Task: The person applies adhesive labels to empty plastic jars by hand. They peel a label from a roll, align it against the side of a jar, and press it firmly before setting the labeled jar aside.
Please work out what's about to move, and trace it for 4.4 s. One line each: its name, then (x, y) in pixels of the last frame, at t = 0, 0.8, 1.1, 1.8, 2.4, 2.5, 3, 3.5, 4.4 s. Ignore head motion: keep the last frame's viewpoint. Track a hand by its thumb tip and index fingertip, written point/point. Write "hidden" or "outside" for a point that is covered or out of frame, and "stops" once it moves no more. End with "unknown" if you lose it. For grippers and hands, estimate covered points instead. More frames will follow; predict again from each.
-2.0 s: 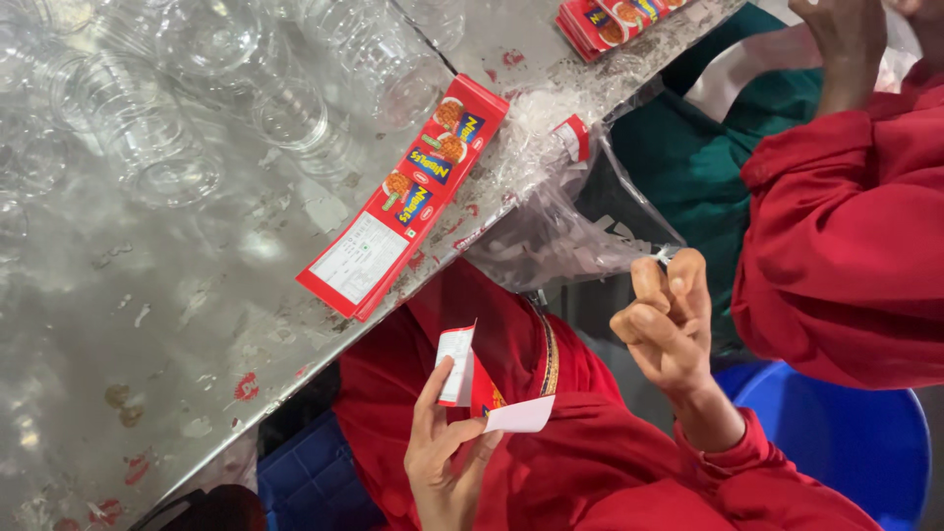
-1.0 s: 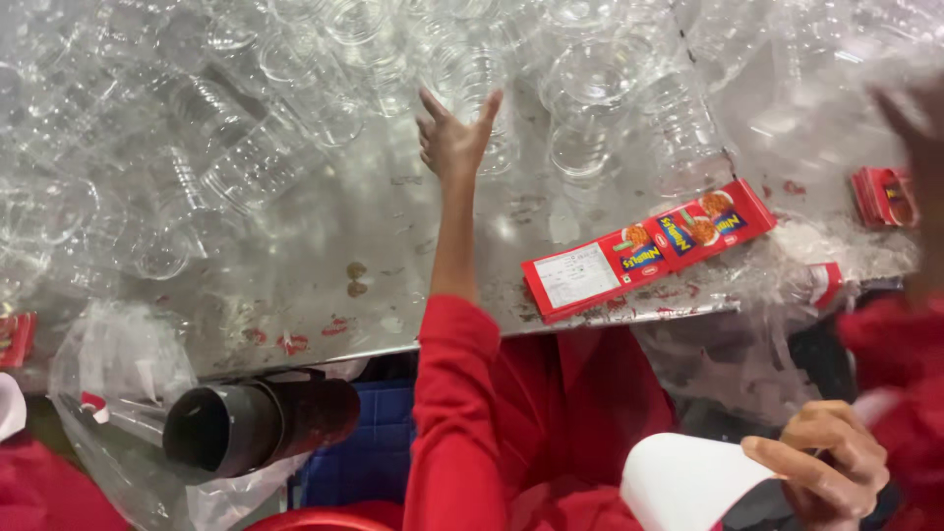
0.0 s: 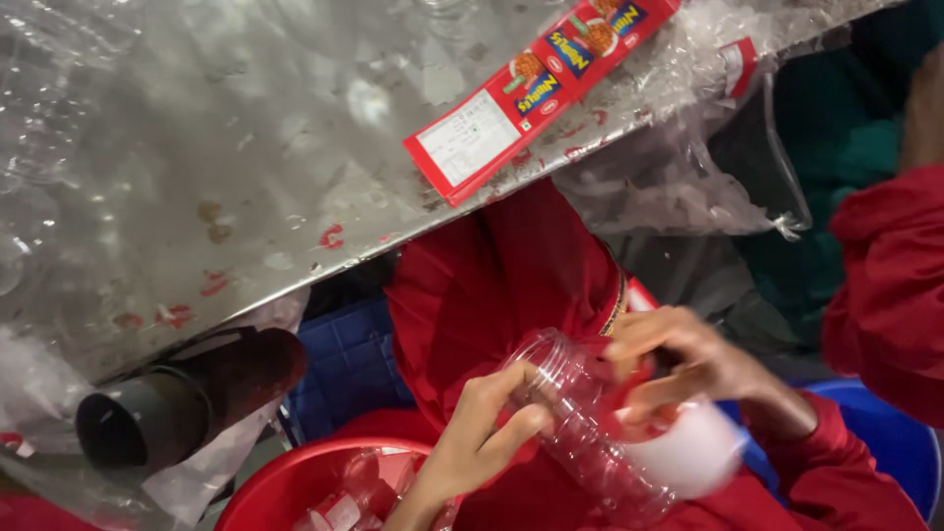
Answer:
clear plastic jar: (587, 425) (613, 444) (579, 285) (515, 285) (530, 291) (525, 299) (538, 325) (499, 328) (253, 94)
red noodles label: (671, 428) (626, 445) (539, 303) (508, 282) (520, 294) (517, 303) (528, 326) (511, 325) (275, 99)
red noodles label: hidden hidden hidden (432, 246) (432, 246) (432, 246) hidden hidden (494, 265)
left hand: (547, 409)/(547, 404) (543, 480)/(563, 436) (535, 359)/(509, 314) (512, 339)/(490, 282) (499, 359)/(480, 309) (515, 382)/(471, 322) (567, 407)/(514, 365) (528, 362)/(478, 328) (274, 97)/(169, 42)
right hand: (629, 415)/(621, 358) (628, 387)/(585, 336) (577, 365)/(626, 308) (574, 327)/(576, 321) (584, 364)/(582, 360) (589, 372)/(589, 368) (590, 366)/(597, 368) (619, 267)/(632, 264) (525, 290)/(519, 288)

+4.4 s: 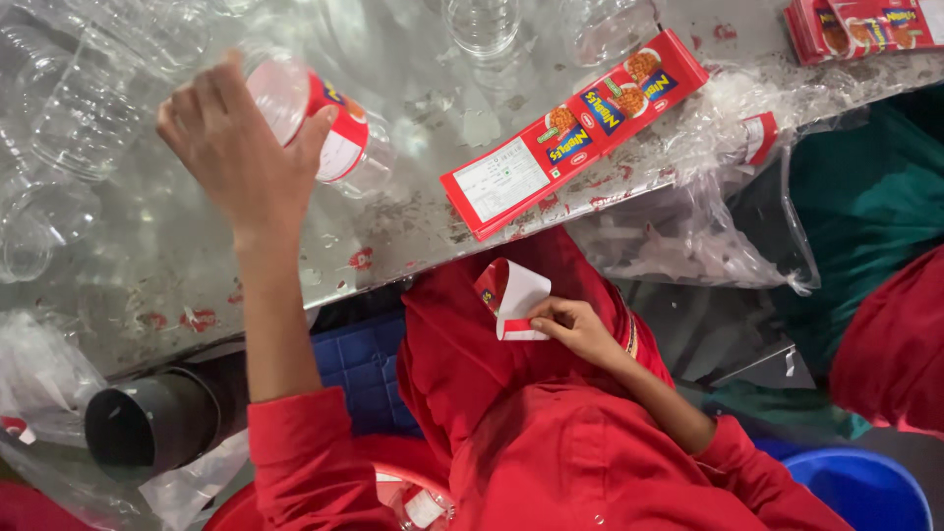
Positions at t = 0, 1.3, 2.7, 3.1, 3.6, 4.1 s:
clear plastic jar: (317, 125) (282, 109) stops
red noodles label: (332, 130) (301, 127) stops
red noodles label: (512, 298) (606, 343) (542, 315) (551, 332) (665, 384) (786, 292)
left hand: (324, 125)/(241, 70) (602, 417)/(603, 412) (544, 384)/(545, 359) (523, 390)/(523, 382) (602, 402)/(606, 397) outside
right hand: (535, 324)/(530, 321) (602, 403)/(592, 388) (566, 388)/(568, 368) (807, 258)/(745, 285) (682, 294)/(678, 270) (821, 276)/(823, 272)

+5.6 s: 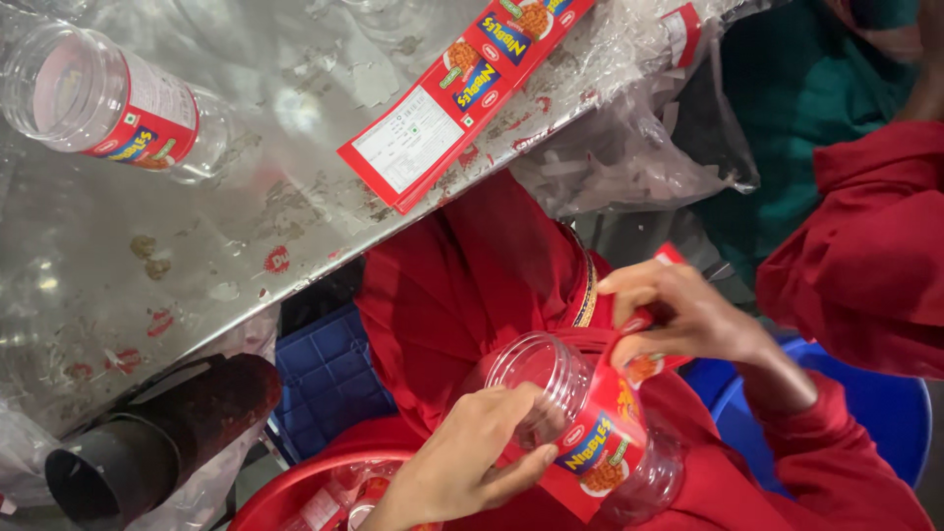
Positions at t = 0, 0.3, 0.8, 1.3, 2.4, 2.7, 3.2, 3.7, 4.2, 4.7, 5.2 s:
red noodles label: (608, 435) (611, 433) (508, 293) (501, 313) hidden hidden hidden hidden hidden hidden hidden
clear plastic jar: (583, 425) (631, 436) (512, 286) (493, 317) hidden hidden hidden hidden hidden hidden hidden
red noodles label: hidden hidden hidden hidden (444, 123) (459, 118) (467, 207) (397, 284) (504, 315) (514, 321) (414, 361)
left hand: (552, 450)/(545, 428) (539, 473)/(558, 419) (512, 367)/(443, 314) (514, 397)/(448, 324) (257, 457)/(220, 453) (338, 377)/(276, 353) (425, 206)/(403, 165) (371, 217)/(333, 189) (497, 371)/(488, 363) (525, 381)/(525, 372) (370, 477)/(295, 437)
right hand: (623, 360)/(608, 286) (604, 354)/(579, 281) (547, 347)/(556, 353) (538, 364)/(603, 270) (434, 197)/(398, 194) (442, 182)/(437, 163) (508, 249)/(492, 230) (422, 394)/(410, 389) (539, 357)/(542, 306) (532, 330)/(534, 347) (527, 283)/(519, 267)

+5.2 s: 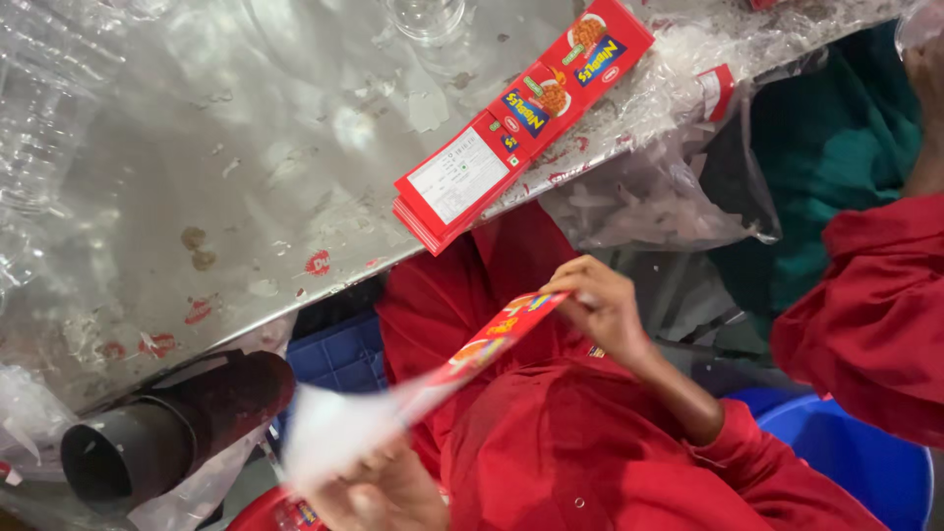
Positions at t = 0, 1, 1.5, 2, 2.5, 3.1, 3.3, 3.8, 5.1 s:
clear plastic jar: (428, 18) (428, 18) (428, 18) (428, 18) (428, 18) (495, 141) (572, 320) (600, 439) (551, 318)
red noodles label: (450, 369) (545, 316) (536, 354) (558, 341) (712, 314) (845, 348) (847, 353) (617, 452) (540, 321)
left hand: (401, 478)/(333, 431) (550, 387)/(557, 375) (530, 392)/(544, 376) (559, 374)/(560, 357) (446, 86)/outside (450, 102)/(455, 118) (519, 318)/(501, 311) (569, 458)/(557, 420) (523, 398)/(487, 332)
right hand: (554, 305)/(549, 289) (684, 279)/(649, 300) (655, 204)/(664, 154) (711, 228)/(710, 200) (750, 335)/(742, 316) (837, 314)/(802, 293) (921, 309)/(904, 307) (631, 420)/(622, 335) (575, 366)/(588, 362)

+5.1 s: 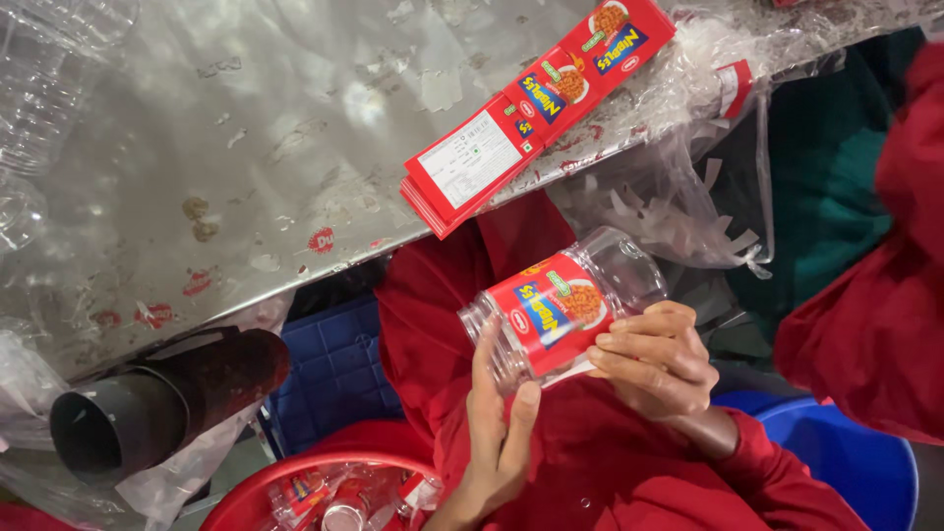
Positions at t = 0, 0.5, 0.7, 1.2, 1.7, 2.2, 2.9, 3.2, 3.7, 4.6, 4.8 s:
clear plastic jar: (561, 307) (338, 238) (259, 155) (265, 147) stops
red noodles label: (549, 310) (362, 215) (313, 166) stops
red noodles label: hidden hidden hidden hidden hidden hidden (593, 97) (576, 100) (497, 254) (543, 301) (531, 310)
stack of red noodles labels: (537, 112) (537, 112) (537, 112) (537, 112) (540, 120) (579, 107) (601, 83) (594, 84) stops
left hand: (528, 386)/(494, 319) (396, 284)/(359, 242) (316, 179)/(284, 129) (499, 231)/(407, 155) (512, 223)/(470, 109) (503, 223)/(478, 144) (449, 137)/(430, 100) (444, 140)/(457, 114) (419, 212)/(447, 195) (526, 377)/(533, 361) (508, 413)/(515, 398)
right hand: (582, 356)/(596, 352) (530, 220)/(559, 154) (495, 209)/(466, 185) (485, 183)/(487, 180) (531, 161)/(519, 92) (536, 189)/(486, 114) (535, 188)/(517, 137) (528, 170)/(526, 148) (542, 289)/(530, 262) (687, 302)/(665, 310) (575, 343)/(564, 319)

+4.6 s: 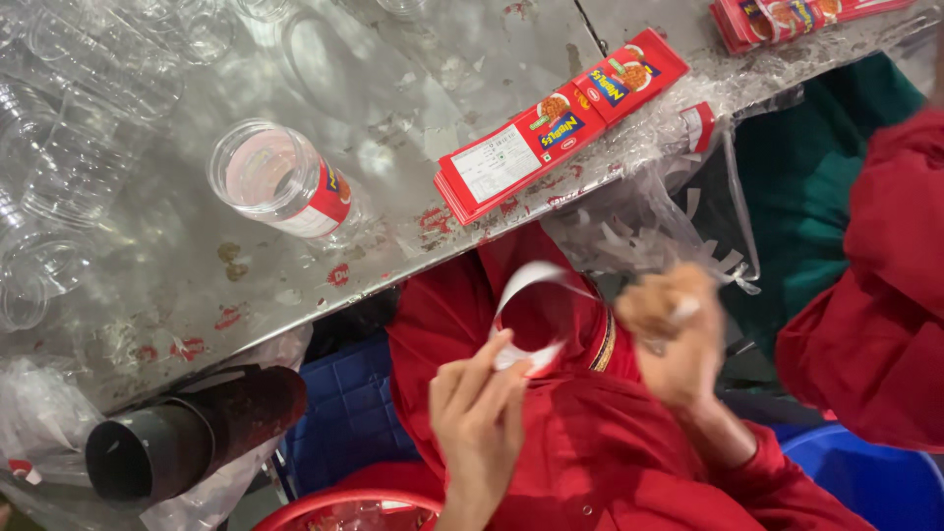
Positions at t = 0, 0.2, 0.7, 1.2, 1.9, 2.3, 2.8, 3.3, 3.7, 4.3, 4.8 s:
red noodles label: (534, 310) (526, 322) (520, 329) (534, 310) (551, 369) (610, 280) (780, 324) (754, 321) (817, 347) (618, 428) (545, 315)
clear plastic jar: outside outside outside outside outside outside outside (439, 101) (574, 329) (601, 419) (608, 316)
left hand: (522, 382)/(527, 366) (507, 418)/(513, 403) (554, 405)/(540, 348) (558, 381)/(560, 371) (529, 391)/(545, 380) (518, 300)/(516, 255) outside (416, 20)/(378, 7) (540, 330)/(525, 325) (572, 436)/(564, 415) (536, 351)/(515, 292)
right hand: (667, 308)/(648, 317) (571, 356)/(559, 332) (577, 382)/(574, 347) (559, 376)/(568, 355) (751, 172)/(722, 167) (677, 298)/(673, 290) (775, 310)/(779, 288) (762, 298)/(754, 283) (853, 331)/(843, 294) (635, 382)/(630, 326) (583, 362)/(596, 285)

